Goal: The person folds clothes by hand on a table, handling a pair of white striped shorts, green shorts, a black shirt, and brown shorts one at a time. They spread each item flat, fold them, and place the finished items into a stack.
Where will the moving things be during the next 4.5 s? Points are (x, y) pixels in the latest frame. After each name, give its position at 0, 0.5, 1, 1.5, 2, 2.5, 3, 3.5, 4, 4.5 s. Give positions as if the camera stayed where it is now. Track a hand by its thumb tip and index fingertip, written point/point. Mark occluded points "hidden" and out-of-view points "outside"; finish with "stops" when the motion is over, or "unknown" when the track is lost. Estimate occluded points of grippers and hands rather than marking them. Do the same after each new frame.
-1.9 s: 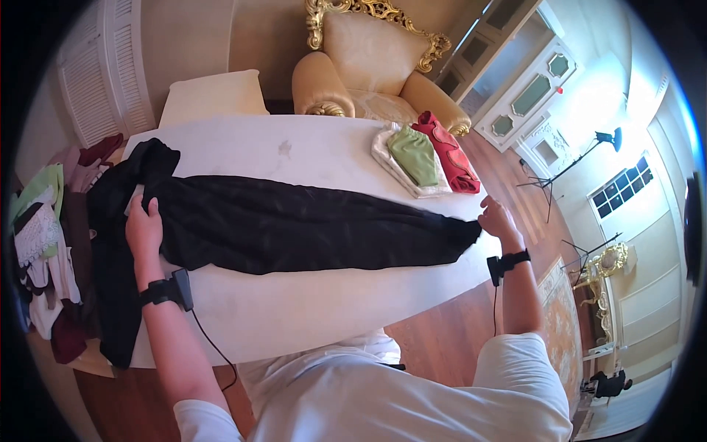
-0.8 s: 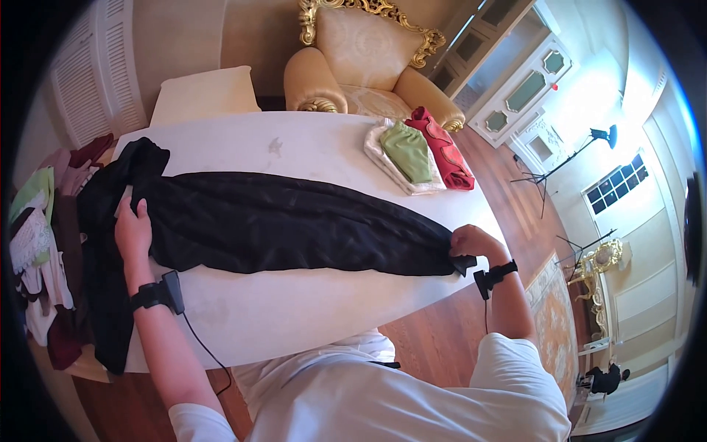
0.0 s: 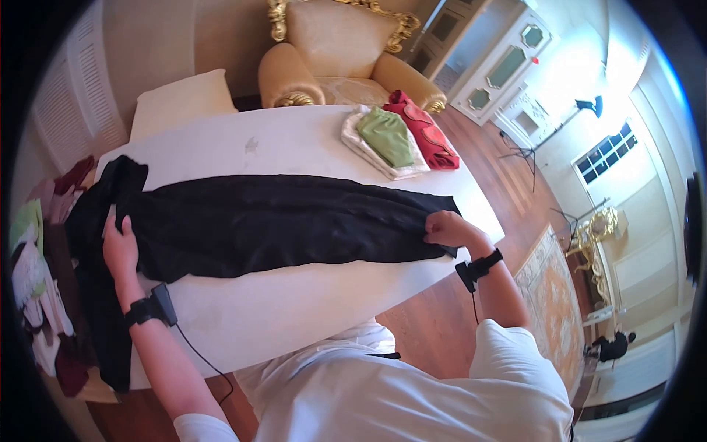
right hand: (428, 242)/(430, 234) (452, 185)/(456, 180) (450, 216)/(465, 222) (453, 230)/(465, 235) (454, 221)/(464, 224) (453, 206)/(453, 203) (457, 206)/(461, 210) (455, 229)/(469, 238) (459, 225)/(465, 226) (476, 209)/(479, 209)

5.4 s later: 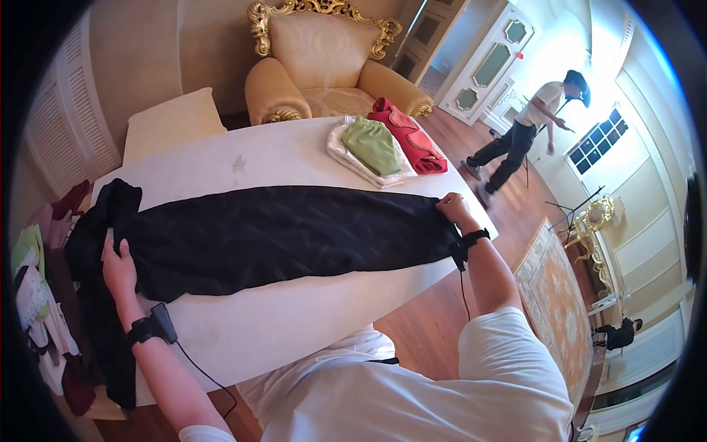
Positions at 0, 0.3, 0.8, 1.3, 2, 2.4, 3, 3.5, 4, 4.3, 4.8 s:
black patterned trousers: (283, 233) (281, 234) (281, 234) (289, 239) (306, 236) (304, 237) (292, 238) (292, 240) (294, 238) (286, 240) (292, 239)
left hand: (120, 240)/(110, 238) (121, 239)/(111, 237) (141, 238)/(121, 239) (136, 233)/(122, 230) (137, 234)/(124, 228) (138, 234)/(125, 229) (140, 235)/(127, 230) (141, 235)/(126, 231) (150, 237)/(131, 245) (143, 234)/(130, 246) (141, 232)/(129, 243)
right hand: (435, 205)/(442, 205) (443, 203)/(450, 206) (439, 209)/(452, 217) (453, 206)/(463, 212) (473, 214)/(481, 222) (474, 222)/(483, 228) (445, 201)/(451, 204) (451, 202)/(459, 204) (452, 210)/(464, 220) (455, 208)/(465, 214) (453, 223)/(469, 232)

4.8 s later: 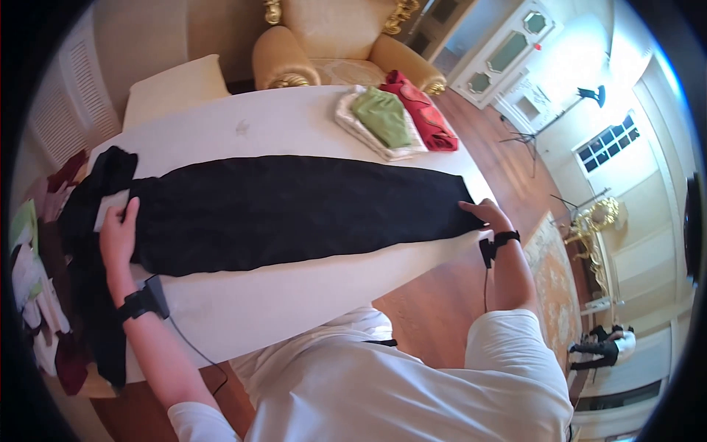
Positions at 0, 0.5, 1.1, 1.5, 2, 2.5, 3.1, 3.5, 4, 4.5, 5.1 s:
black patterned trousers: (294, 208) (306, 208) (366, 205) (325, 208) (290, 208) (289, 209) (293, 211) (280, 209) (257, 215) (257, 215) (272, 214)
left hand: (135, 200)/(123, 212) (143, 203)/(127, 212) (160, 198)/(137, 199) (139, 202)/(121, 211) (147, 197)/(130, 210) (140, 199)/(127, 210) stops
right hand: (461, 204)/(475, 215) (469, 208)/(473, 214) (462, 200)/(467, 201) (471, 197)/(476, 200) (455, 169)/(470, 177) (461, 171)/(472, 181) (472, 193)/(476, 191) (428, 139)/(426, 130) (308, 198)/(314, 180) (314, 192)/(319, 187) (481, 165)/(476, 166)

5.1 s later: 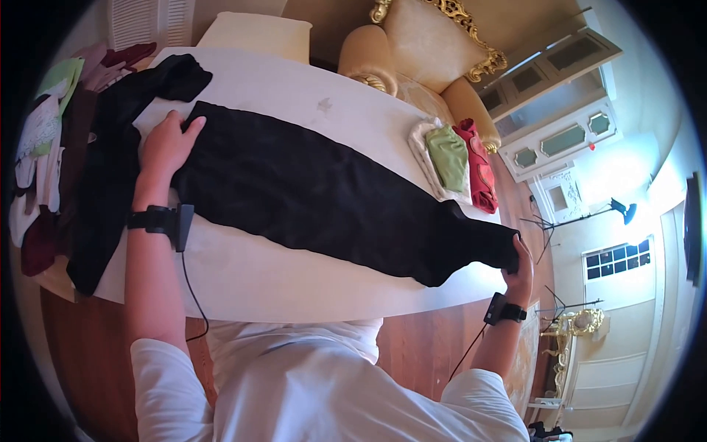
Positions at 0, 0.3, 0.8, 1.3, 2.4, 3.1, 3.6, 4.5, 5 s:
black patterned trousers: (329, 199) (338, 202) (335, 200) (282, 186) (308, 186) (306, 186) (312, 185) (306, 187) (298, 176)
left hand: (200, 117)/(178, 125) (199, 118)/(178, 125) (221, 129)/(207, 112) (211, 129)/(218, 115) (217, 144)/(194, 139) (218, 158)/(187, 152) (214, 147)/(208, 114) (230, 135)/(208, 124) (214, 121)/(193, 105)
right hand: (516, 236)/(511, 236) (517, 245)/(514, 248) (540, 219)/(533, 210) (272, 99)/(261, 92) (384, 241)/(376, 215) (386, 245)/(380, 215) (403, 246)/(395, 207) (395, 176)/(404, 166) (397, 194)/(400, 188)

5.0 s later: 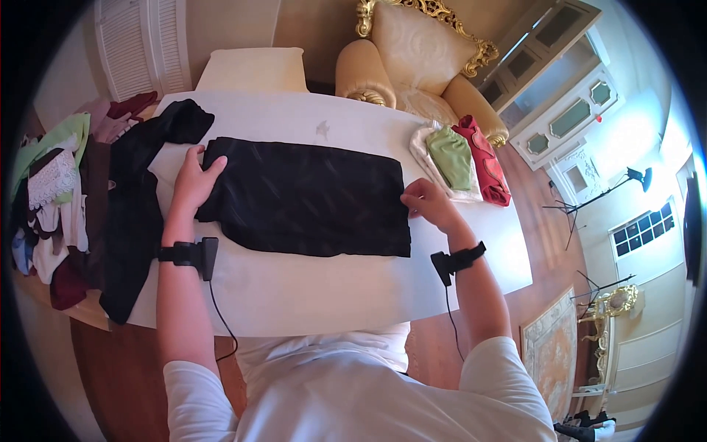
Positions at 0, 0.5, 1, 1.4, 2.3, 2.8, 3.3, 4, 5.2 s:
left hand: (222, 159)/(201, 146) (222, 160)/(203, 149) (219, 160)/(200, 151) (219, 161)/(201, 150) (218, 160)/(199, 148) (221, 161)/(195, 146) (252, 174)/(248, 157) (362, 240)/(365, 238) (366, 261)/(384, 225)
right hand: (404, 202)/(406, 196) (406, 256)/(408, 236) (409, 251)/(419, 242) (406, 250)/(413, 235) (413, 253)/(407, 251) (402, 242)/(400, 208) (389, 208)/(387, 185) (407, 252)/(417, 244) (412, 249)/(415, 246)

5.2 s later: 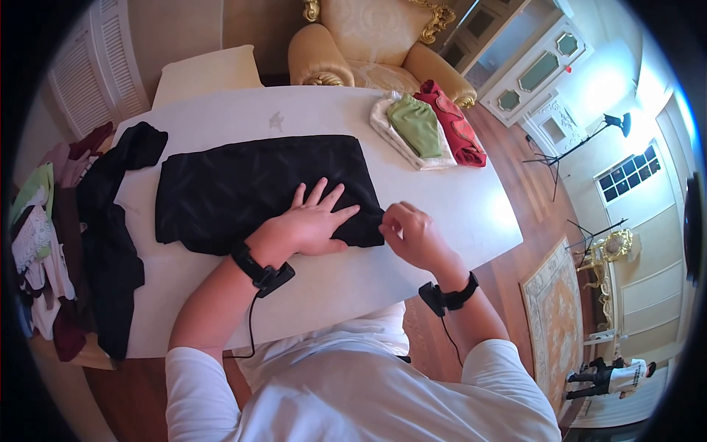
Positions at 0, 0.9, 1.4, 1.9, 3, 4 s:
black patterned trousers: (265, 190) (265, 193) (264, 191) (262, 194) (312, 183) (289, 192)
left hand: (340, 249)/(353, 208) (350, 245)/(367, 240) (310, 247)/(306, 234) (315, 208)/(309, 178) (376, 236)/(360, 185) (219, 212)/(187, 183)
right hand: (385, 228)/(388, 224) (356, 176)/(347, 153) (350, 212)/(346, 169) (349, 188)/(352, 153) (360, 153)/(361, 135) (355, 167)/(356, 142)

